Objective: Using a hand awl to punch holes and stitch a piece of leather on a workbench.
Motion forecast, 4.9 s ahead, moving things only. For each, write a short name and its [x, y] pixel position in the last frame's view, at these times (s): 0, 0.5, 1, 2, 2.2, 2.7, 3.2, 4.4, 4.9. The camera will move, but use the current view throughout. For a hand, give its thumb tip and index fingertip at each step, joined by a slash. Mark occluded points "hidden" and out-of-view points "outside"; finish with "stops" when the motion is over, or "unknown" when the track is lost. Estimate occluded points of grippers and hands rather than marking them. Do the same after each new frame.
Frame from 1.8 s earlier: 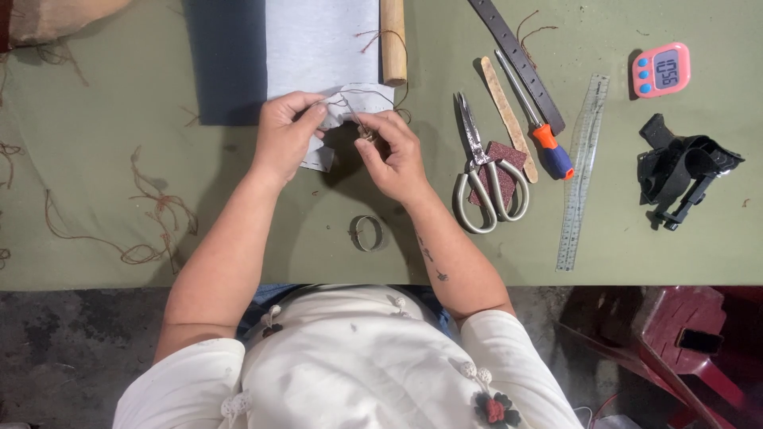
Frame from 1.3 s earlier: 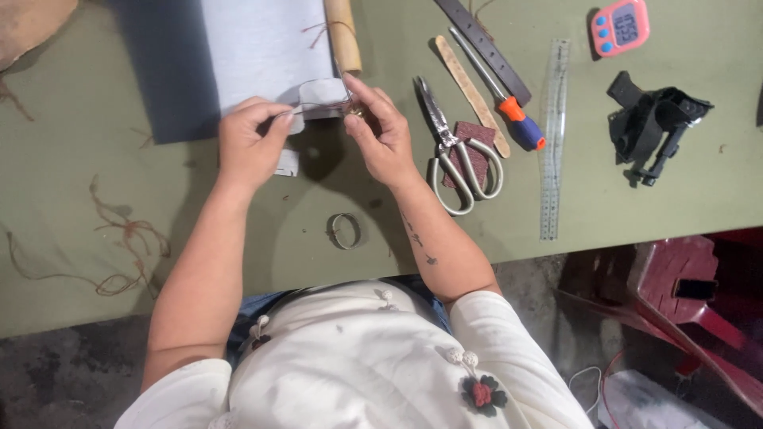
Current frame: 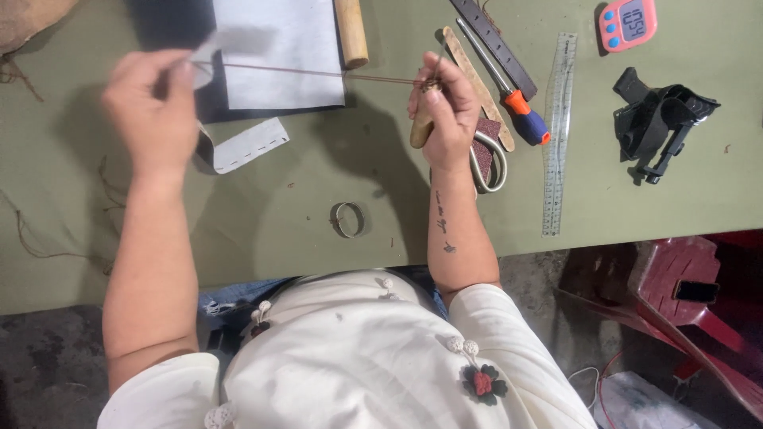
wooden-handled awl: [428, 101] [518, 94] [474, 102] [385, 116] [382, 116] [391, 123] [325, 134] stops
black and grey leather strip: [205, 72] [123, 112] [207, 96] [354, 68] [359, 84] [341, 89] [339, 87] stops
brown stitching thread: [322, 74] [291, 107] [272, 105] [263, 98] [258, 98] [219, 99] [219, 99] [215, 91] [224, 91]
left hand: [186, 69]/[196, 57] [43, 69]/[55, 47] outside [357, 135]/[354, 119] [334, 122]/[335, 119] [302, 107]/[300, 96] [288, 101]/[299, 92] [298, 100]/[302, 93] [304, 102]/[302, 106]
right hand: [433, 91]/[433, 59] [551, 65]/[565, 46] [495, 67]/[518, 48] [371, 94]/[383, 65] [360, 96]/[374, 64] [386, 99]/[390, 68] [323, 146]/[311, 109] [326, 142]/[315, 109] [326, 139]/[316, 107]

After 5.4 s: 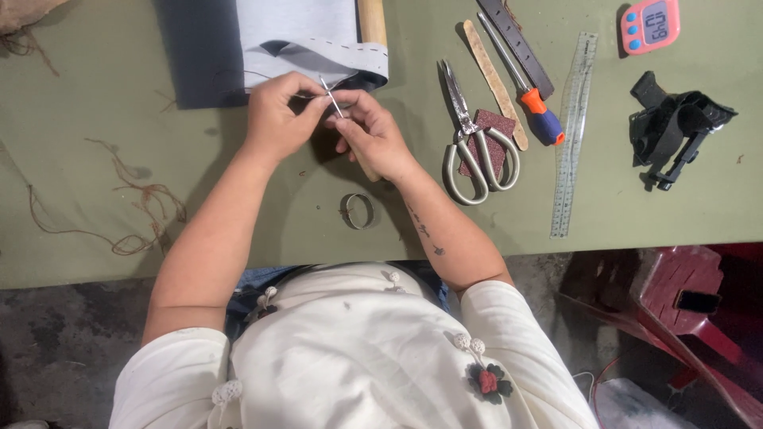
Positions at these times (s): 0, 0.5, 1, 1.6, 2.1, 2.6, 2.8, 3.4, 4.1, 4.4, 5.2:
wooden-handled awl: [347, 129] [351, 125] [347, 126] [362, 120] [358, 118] [359, 116] [358, 118] [351, 100] [349, 106] [339, 91] [330, 96]
black and grey leather strip: [348, 66] [342, 81] [340, 83] [344, 86] [343, 83] [344, 84] [343, 87] [364, 72] [362, 64] [342, 46] [336, 53]
brown stitching thread: [256, 75] [301, 85] [304, 87] [194, 139] [168, 163] [169, 169] [172, 157] stops
left hand: [321, 92]/[320, 97] [317, 92]/[319, 100] [301, 80]/[310, 85] [91, 183]/[91, 174] outside [69, 237]/[61, 232] [101, 238]/[90, 232] [352, 107]/[336, 73] [342, 82]/[332, 68] [317, 43]/[318, 40] [302, 50]/[294, 36]
right hand: [340, 120]/[334, 100] [338, 125]/[334, 99] [336, 128]/[327, 102] [348, 113]/[344, 90] [349, 112]/[344, 91] [348, 111]/[342, 91] [348, 110]/[341, 93] [351, 98]/[345, 77] [347, 113]/[342, 75] [326, 81]/[324, 52] [320, 95]/[317, 60]

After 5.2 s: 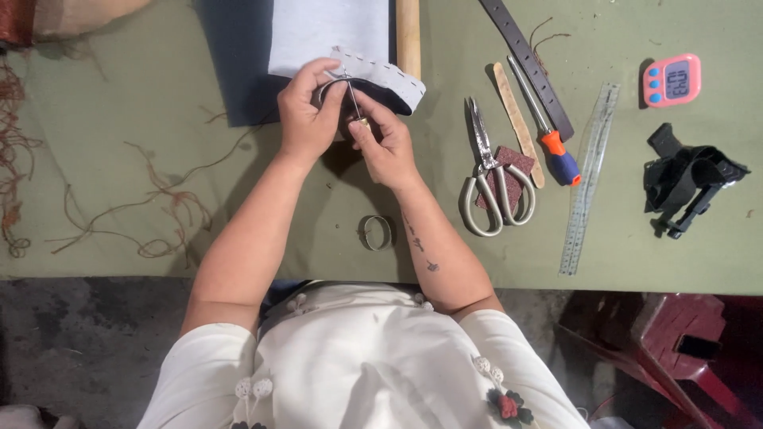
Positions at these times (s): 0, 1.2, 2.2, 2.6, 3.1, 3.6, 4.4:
wooden-handled awl: [361, 124] [360, 128] [408, 120] [480, 118] [601, 189] [569, 192] [409, 115]
black and grey leather strip: [372, 86] [360, 83] [358, 80] [352, 80] [353, 79] [363, 87] [372, 92]
brown stitching thread: [191, 174] [191, 174] [376, 71] [425, 74] [460, 136] [428, 144] [364, 113]
left hand: [341, 81]/[336, 67] [325, 64]/[327, 74] [320, 66]/[323, 73] [305, 60]/[311, 66] [302, 53]/[306, 59] [330, 67]/[330, 63] [355, 95]/[355, 103]
right hand: [352, 123]/[353, 90] [355, 130]/[347, 102] [409, 100]/[418, 67] [496, 91]/[510, 68] [637, 175]/[656, 163] [608, 168]/[607, 150] [384, 110]/[389, 117]

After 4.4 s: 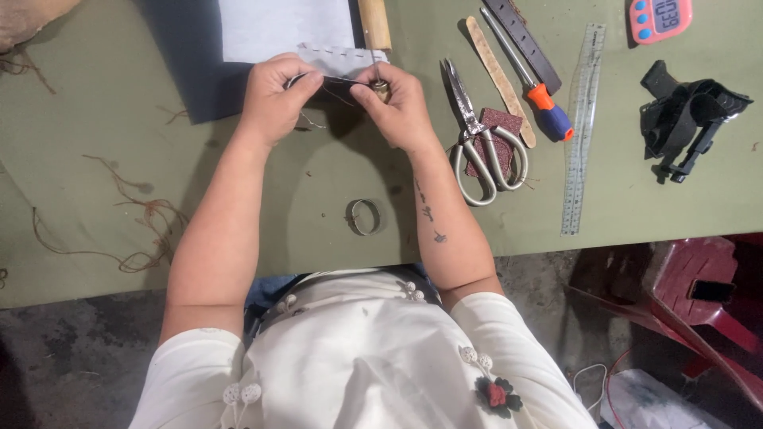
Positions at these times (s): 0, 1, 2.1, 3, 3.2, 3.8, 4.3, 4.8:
wooden-handled awl: [380, 88] [380, 88] [388, 71] [378, 85] [324, 114] [318, 113] [317, 107] [319, 103]
black and grey leather strip: [337, 69] [339, 85] hidden [286, 70] [282, 74] [284, 71] [294, 76] [316, 72]
brown stitching thread: [334, 93] [337, 99] [129, 75] [88, 103] stops
left hand: [320, 75]/[322, 84] [322, 90]/[345, 91] [106, 30]/[107, 21] [276, 68]/[287, 62] [276, 68]/[286, 61] [278, 69]/[289, 62] [290, 68]/[295, 69] [295, 68]/[300, 73]
right hand: [353, 87]/[359, 93] [351, 82]/[356, 85] [363, 65]/[376, 35] [364, 87]/[369, 59] [322, 119]/[312, 97] [318, 116]/[306, 85] stops

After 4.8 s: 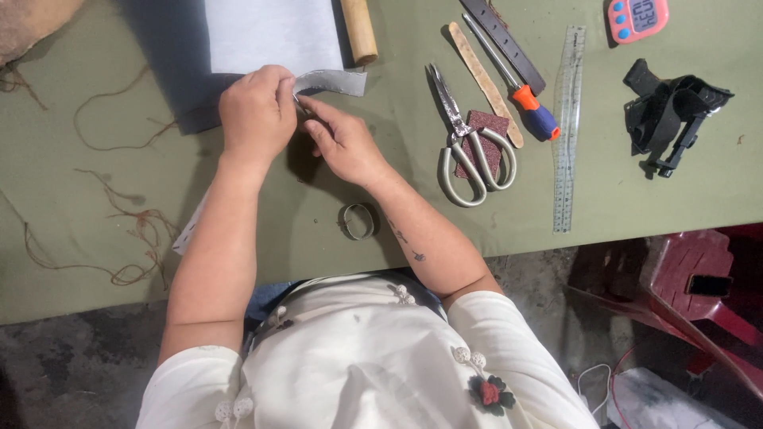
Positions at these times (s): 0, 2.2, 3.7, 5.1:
black and grey leather strip: [304, 83] [292, 131] [288, 99] [278, 84]
brown stitching thread: [83, 113] [385, 41] [321, 56] [317, 54]
left hand: [283, 80]/[288, 85] [305, 33]/[294, 24] [297, 84]/[297, 76] [274, 74]/[280, 84]
right hand: [311, 124]/[300, 98] [311, 110]/[307, 86] [317, 113]/[317, 82] [314, 121]/[305, 93]

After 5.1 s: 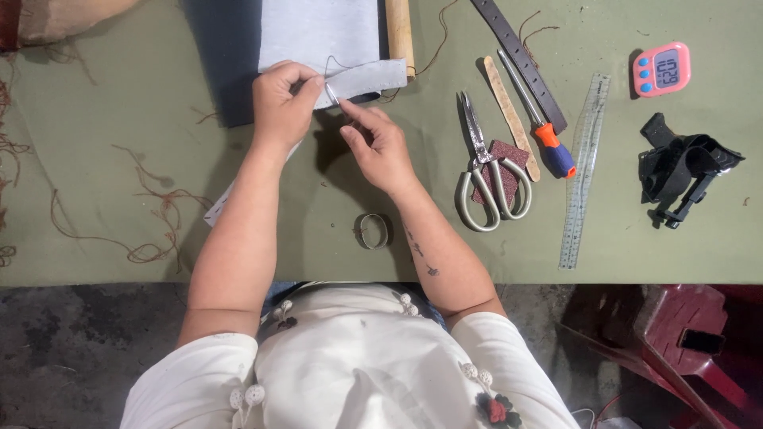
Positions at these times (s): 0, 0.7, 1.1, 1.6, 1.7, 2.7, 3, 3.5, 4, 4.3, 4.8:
wooden-handled awl: [353, 120] [356, 123] [353, 122] [357, 120] [356, 120] [405, 92] [433, 112] [455, 111] [447, 106] [423, 119] [440, 100]
black and grey leather strip: [320, 89] [321, 91] [321, 90] [310, 83] [310, 83] [311, 80] [286, 76] [106, 116] [389, 15] [389, 109] [404, 104]
brown stitching thread: [358, 67] [360, 67] [350, 64] [341, 21] [340, 21] [355, 71] [361, 70] [288, 78] [323, 71] [343, 67] [376, 60]
left hand: [318, 80]/[321, 90] [318, 78]/[324, 85] [316, 77]/[320, 88] [305, 68]/[310, 77] [305, 68]/[310, 77] [303, 75]/[309, 79] [272, 62]/[279, 64] [109, 57]/[105, 45] [303, 28]/[326, 20] [377, 86]/[397, 88] [387, 130]/[386, 114]
right hand: [347, 129]/[343, 101] [352, 128]/[346, 105] [351, 130]/[343, 108] [352, 126]/[347, 103] [353, 127]/[347, 103] [401, 98]/[411, 65] [443, 82]/[465, 52] [471, 78]/[500, 56] [448, 81]/[464, 52] [454, 85]/[416, 57] [417, 84]/[442, 56]

